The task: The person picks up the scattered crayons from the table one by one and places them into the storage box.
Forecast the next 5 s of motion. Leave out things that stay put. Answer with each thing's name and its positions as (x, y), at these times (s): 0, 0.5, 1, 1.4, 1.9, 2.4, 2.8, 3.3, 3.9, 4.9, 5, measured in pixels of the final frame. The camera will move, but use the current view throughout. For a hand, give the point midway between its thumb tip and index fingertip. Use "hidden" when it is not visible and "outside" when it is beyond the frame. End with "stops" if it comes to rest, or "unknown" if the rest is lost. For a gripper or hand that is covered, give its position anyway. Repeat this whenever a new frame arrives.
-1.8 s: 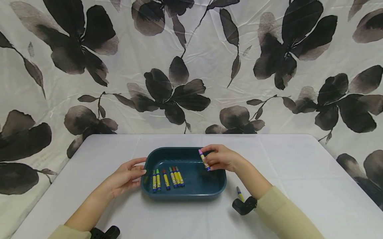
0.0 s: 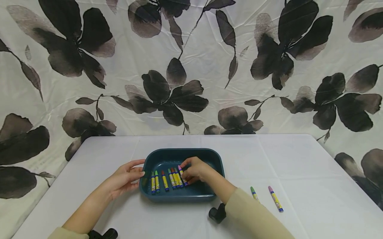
right hand: (175, 171) (176, 171) (181, 165) (186, 162) (191, 161) (200, 160) (207, 162) (218, 161) (231, 163) (257, 173) (259, 175)

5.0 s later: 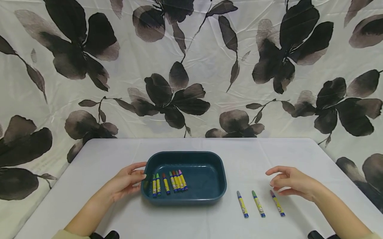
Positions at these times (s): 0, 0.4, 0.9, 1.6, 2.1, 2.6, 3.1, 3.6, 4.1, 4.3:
pink crayon with yellow wrapper: (278, 204) (278, 204) (278, 204) (274, 201) (261, 185) (249, 166) (240, 161) (220, 160) (201, 164) (196, 169)
right hand: (261, 178) (265, 187) (269, 195) (263, 196) (250, 179) (239, 161) (231, 156) (212, 154) (193, 160) (188, 164)

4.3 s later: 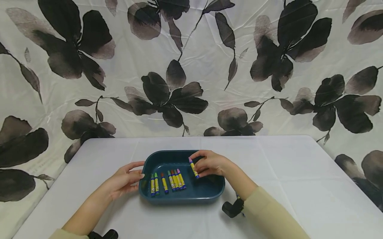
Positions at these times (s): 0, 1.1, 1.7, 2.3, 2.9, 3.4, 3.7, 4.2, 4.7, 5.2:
pink crayon with yellow wrapper: (194, 168) (185, 178) stops
right hand: (186, 163) (177, 174) (180, 171) (190, 164) (201, 162) (213, 164) (219, 165) (229, 170) (238, 178) (247, 185)

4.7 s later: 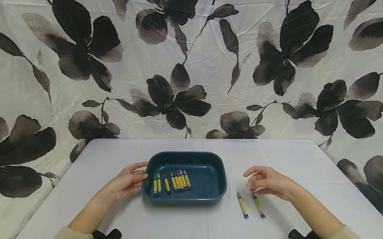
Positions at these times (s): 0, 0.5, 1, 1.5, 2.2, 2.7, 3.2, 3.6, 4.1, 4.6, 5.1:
green crayon with yellow wrapper: (259, 205) (259, 205) (259, 205) (258, 205) (258, 204) (254, 198) (249, 190) (245, 185) (242, 177) (234, 171) (223, 168)
right hand: (239, 179) (249, 187) (251, 194) (248, 196) (245, 197) (242, 191) (237, 182) (234, 176) (231, 170) (224, 163) (213, 161)

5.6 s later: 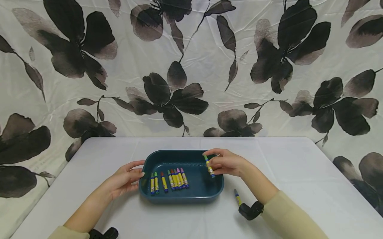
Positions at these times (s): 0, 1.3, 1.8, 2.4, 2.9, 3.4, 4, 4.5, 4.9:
green crayon with yellow wrapper: (209, 167) (191, 175) (189, 176) stops
right hand: (201, 159) (183, 167) (180, 170) (184, 165) (191, 160) (203, 161) (218, 165) (228, 170) (233, 179)

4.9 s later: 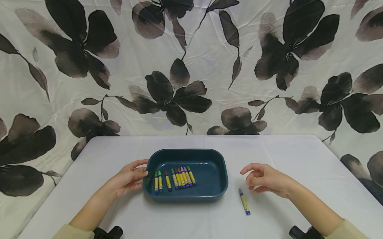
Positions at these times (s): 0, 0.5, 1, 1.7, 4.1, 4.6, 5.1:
gray crayon with yellow wrapper: (244, 202) (244, 202) (245, 201) (244, 202) hidden (221, 168) (210, 167)
right hand: (237, 177) (238, 189) (233, 194) (232, 194) unknown

